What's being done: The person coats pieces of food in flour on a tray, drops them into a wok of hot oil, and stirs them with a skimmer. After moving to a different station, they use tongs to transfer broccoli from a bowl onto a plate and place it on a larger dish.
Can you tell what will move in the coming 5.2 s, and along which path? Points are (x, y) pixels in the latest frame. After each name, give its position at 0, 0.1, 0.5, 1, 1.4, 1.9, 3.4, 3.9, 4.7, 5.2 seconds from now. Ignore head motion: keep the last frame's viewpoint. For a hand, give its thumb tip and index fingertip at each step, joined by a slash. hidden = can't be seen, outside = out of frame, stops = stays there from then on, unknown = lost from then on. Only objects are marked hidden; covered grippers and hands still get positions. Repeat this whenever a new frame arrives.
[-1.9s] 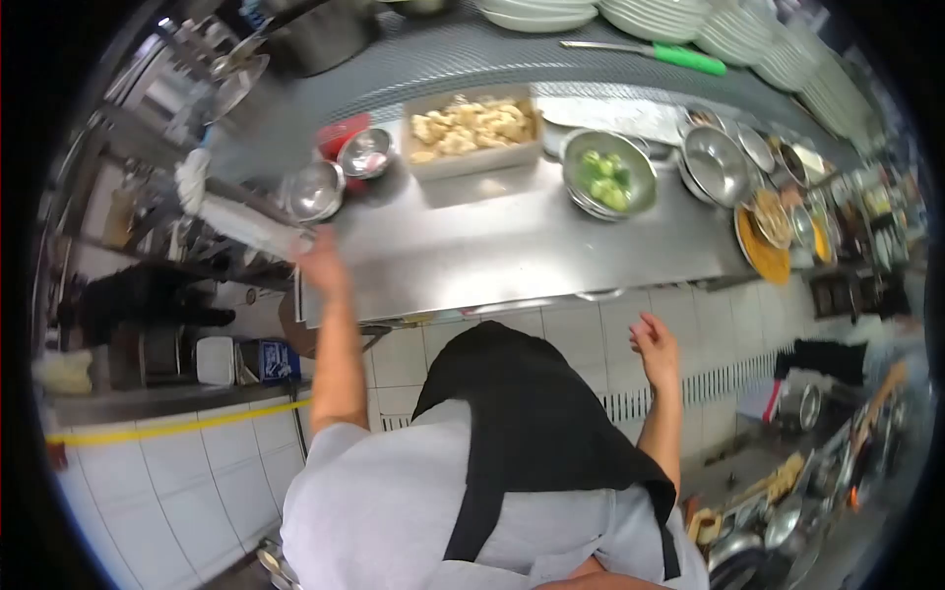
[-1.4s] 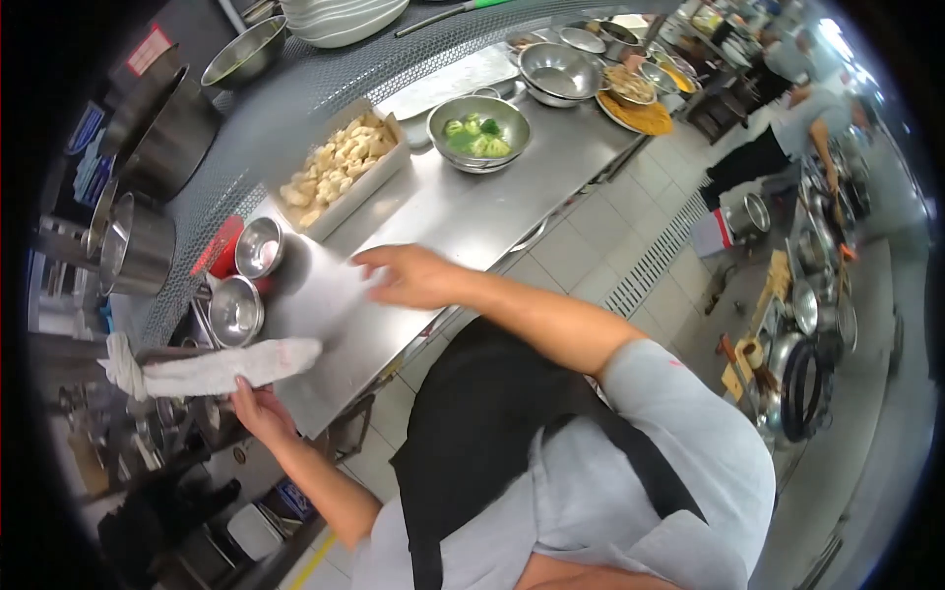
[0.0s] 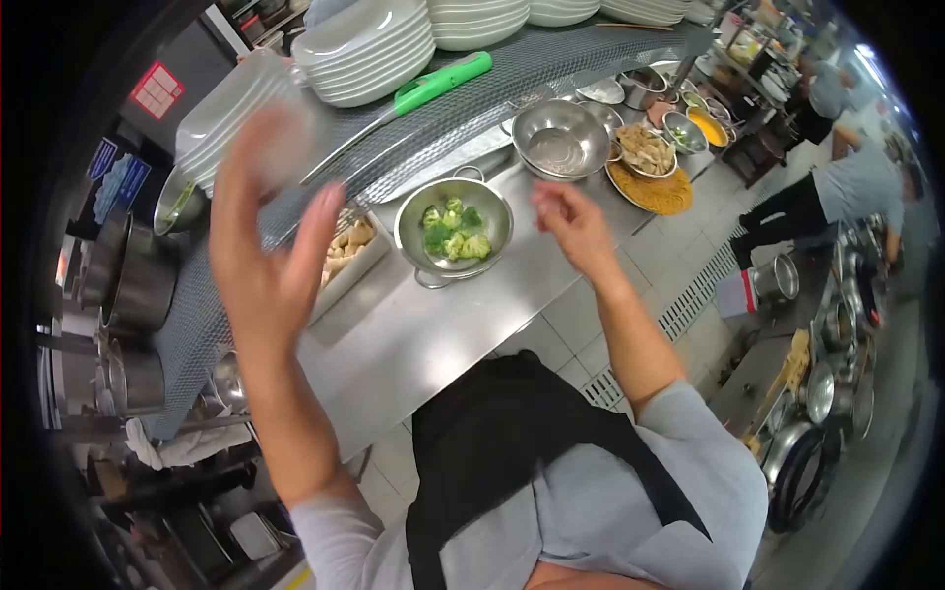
metal tongs: hidden hidden hidden hidden hidden hidden (572, 235) (537, 241) (475, 241) (475, 227)
small square white plate: hidden hidden hidden hidden hidden hidden hidden hidden (355, 343) (406, 344)
left hand: (322, 184)/(276, 126) (427, 43)/outside outside outside (658, 129)/(653, 113) (576, 49)/(552, 40) (276, 140)/(226, 104) (230, 129)/(207, 136) (363, 394)/(356, 394) (405, 381)/(392, 371)
right hand: (538, 208)/(534, 186) (543, 241)/(538, 223) (611, 269)/(608, 257) (656, 200)/(652, 187) (698, 136)/(694, 129) (684, 338)/(684, 341) (581, 256)/(567, 249) (563, 257)/(552, 241) (496, 244)/(481, 229) (496, 237)/(493, 220)

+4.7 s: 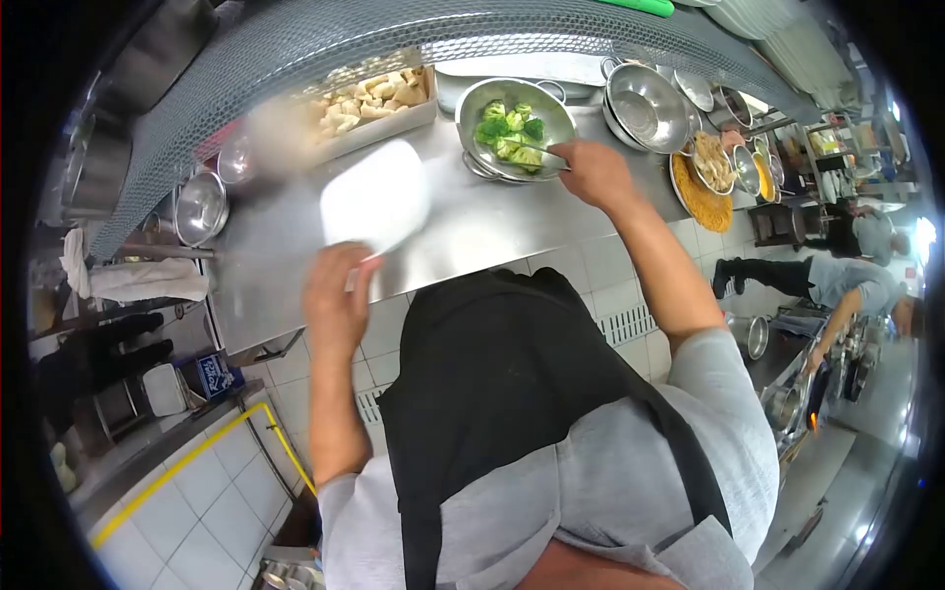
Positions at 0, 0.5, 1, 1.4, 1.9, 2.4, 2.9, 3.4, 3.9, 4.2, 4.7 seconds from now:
metal tongs: (543, 152) (550, 139) (558, 148) (545, 151) (432, 237) (521, 187) (550, 160) (440, 228) (448, 246) (451, 236) (497, 204)
small square white plate: (375, 198) (413, 225) stops
broccoli floret: hidden hidden hidden (518, 127) (402, 221) (409, 232) stops
left hand: (370, 256)/(362, 254) (400, 263)/(391, 246) (330, 247)/(314, 237) stops
right hand: (564, 165)/(554, 145) (568, 159)/(570, 142) (571, 162)/(573, 141) (566, 173)/(566, 158) (456, 247)/(453, 251) (542, 214)/(542, 197) (569, 171)/(567, 156) (465, 238)/(460, 244) (472, 251)/(461, 262) (469, 255)/(475, 241) (506, 225)/(512, 201)

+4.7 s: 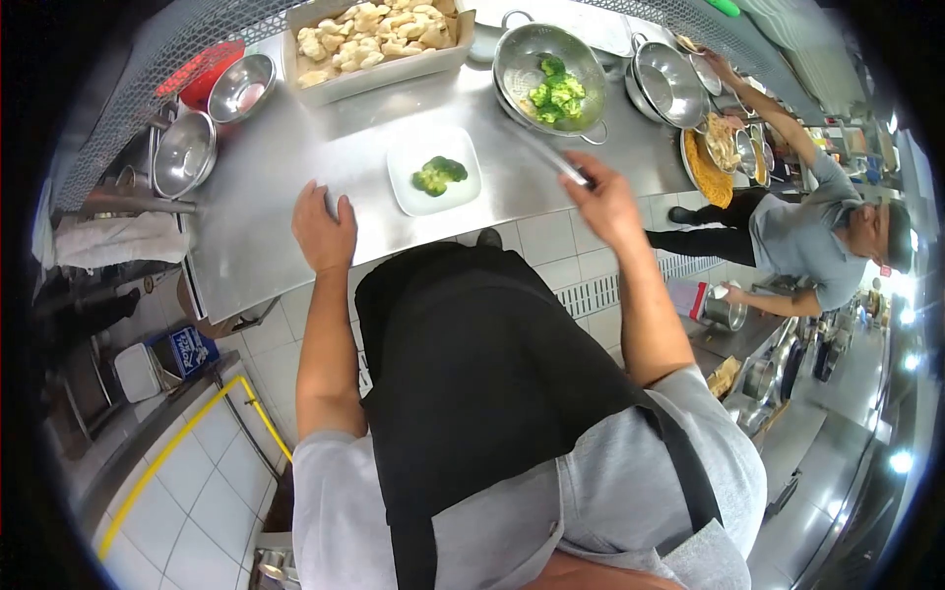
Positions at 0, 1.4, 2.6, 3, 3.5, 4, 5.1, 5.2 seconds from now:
metal tongs: (549, 153) (592, 97) (577, 108) (586, 116) (575, 107) (483, 188) (505, 157) (503, 156)
left hand: (339, 196)/(320, 183) (404, 192)/(402, 192) stops
right hand: (560, 176)/(564, 153) (601, 113)/(603, 96) (590, 134)/(587, 111) (602, 132)/(598, 114) (594, 122)/(589, 106) (516, 192)/(509, 193) (531, 171)/(525, 179) (523, 167)/(521, 162)

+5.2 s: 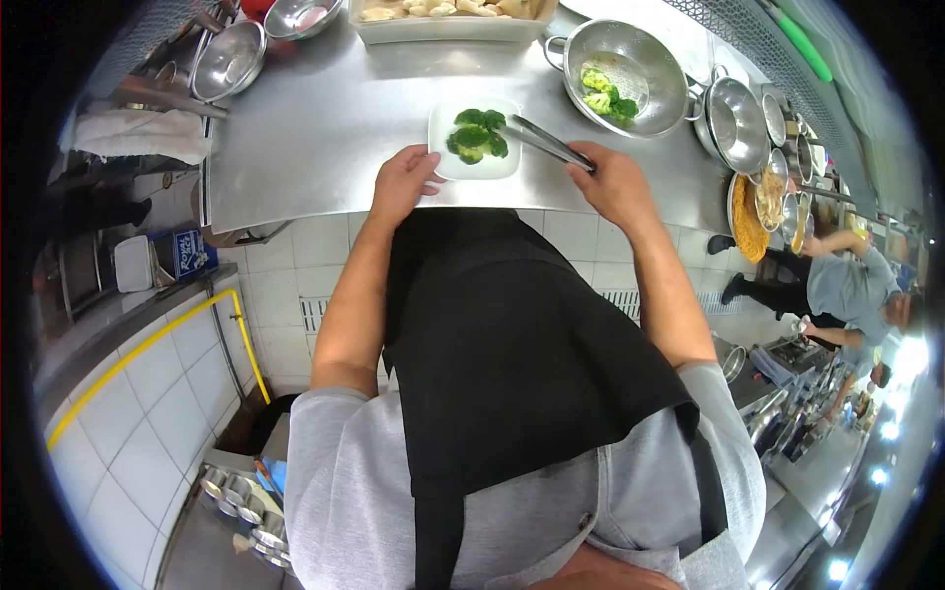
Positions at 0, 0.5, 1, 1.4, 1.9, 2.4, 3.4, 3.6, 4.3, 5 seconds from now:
metal tongs: (549, 143) (577, 137) (536, 149) (555, 131) (643, 107) (537, 152) (643, 147) (658, 127) (521, 150) (570, 137)
right hand: (567, 160)/(566, 154) (599, 161)/(590, 156) (556, 164)/(558, 147) (579, 152)/(581, 133) (660, 126)/(662, 117) (561, 173)/(559, 151) (633, 154)/(636, 134) (669, 140)/(673, 124) (556, 161)/(553, 166) (593, 161)/(596, 142)

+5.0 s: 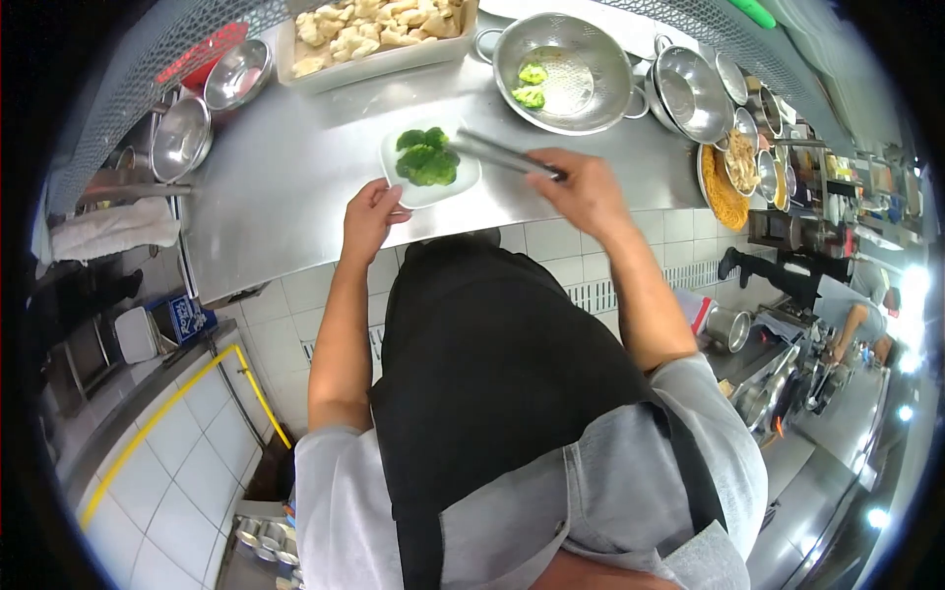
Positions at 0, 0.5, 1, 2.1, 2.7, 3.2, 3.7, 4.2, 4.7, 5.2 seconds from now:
metal tongs: (508, 153) (568, 107) (473, 175) (497, 167) (474, 173) (472, 172) (571, 96) (580, 137) (497, 178) (583, 91)
broccoli floret: (529, 97) (539, 86) (435, 149) hidden hidden hidden hidden hidden hidden hidden
right hand: (535, 173)/(535, 152) (589, 129)/(590, 113) (500, 182)/(489, 188) (511, 189)/(513, 171) (506, 193)/(497, 174) (513, 193)/(502, 175) (589, 125)/(593, 102) (565, 153)/(565, 132) (518, 189)/(513, 175) (593, 110)/(603, 97)

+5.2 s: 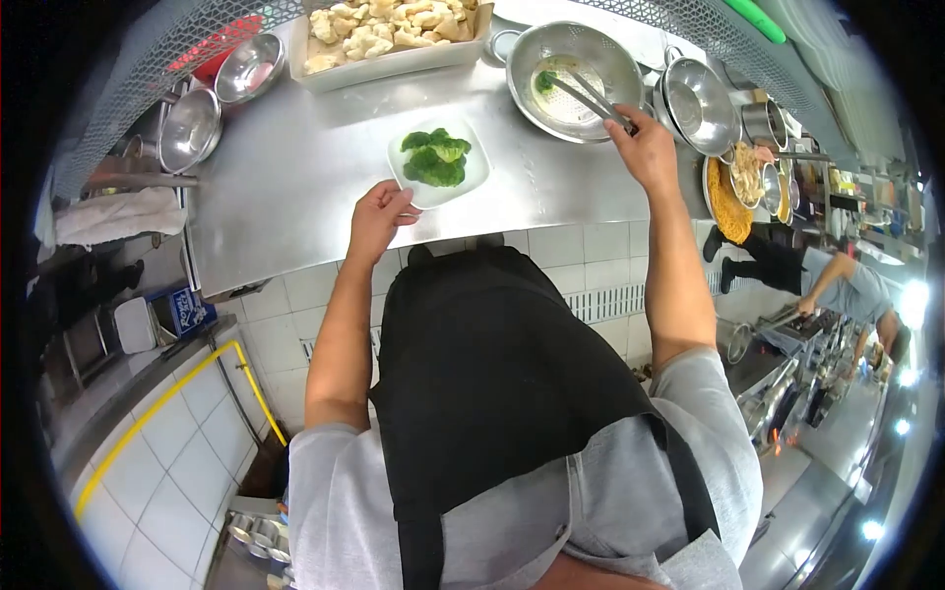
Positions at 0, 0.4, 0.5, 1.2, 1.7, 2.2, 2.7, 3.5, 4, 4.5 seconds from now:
metal tongs: (594, 100) (559, 127) (505, 146) (582, 130) (581, 104) (589, 107) stops
small square white plate: (439, 162) (438, 161) (439, 161) (438, 163) (440, 165) (514, 197) (628, 186) (661, 181) stops
empty steel colander: (700, 106) (700, 106) (700, 106) (700, 106) (700, 106) (700, 106) (700, 106) (692, 105) (687, 106) (655, 97)
broccoli floret: (545, 81) (502, 102) (450, 140) hidden hidden hidden hidden hidden hidden hidden
left hand: (405, 186)/(407, 183) (403, 186)/(404, 184) (403, 186)/(404, 184) (407, 187)/(407, 185) (419, 191)/(415, 198) (499, 220)/(495, 214) (614, 194)/(612, 194) (666, 107)/(656, 104) (657, 110)/(649, 106) (620, 114)/(613, 111)
right hand: (604, 119)/(613, 106) (571, 146)/(573, 134) (534, 167)/(535, 154) (588, 161)/(599, 145) (616, 129)/(632, 110) (654, 212)/(651, 203) (693, 267)/(689, 259) (736, 241)/(726, 235) (707, 240)/(697, 240) (694, 224)/(683, 222)

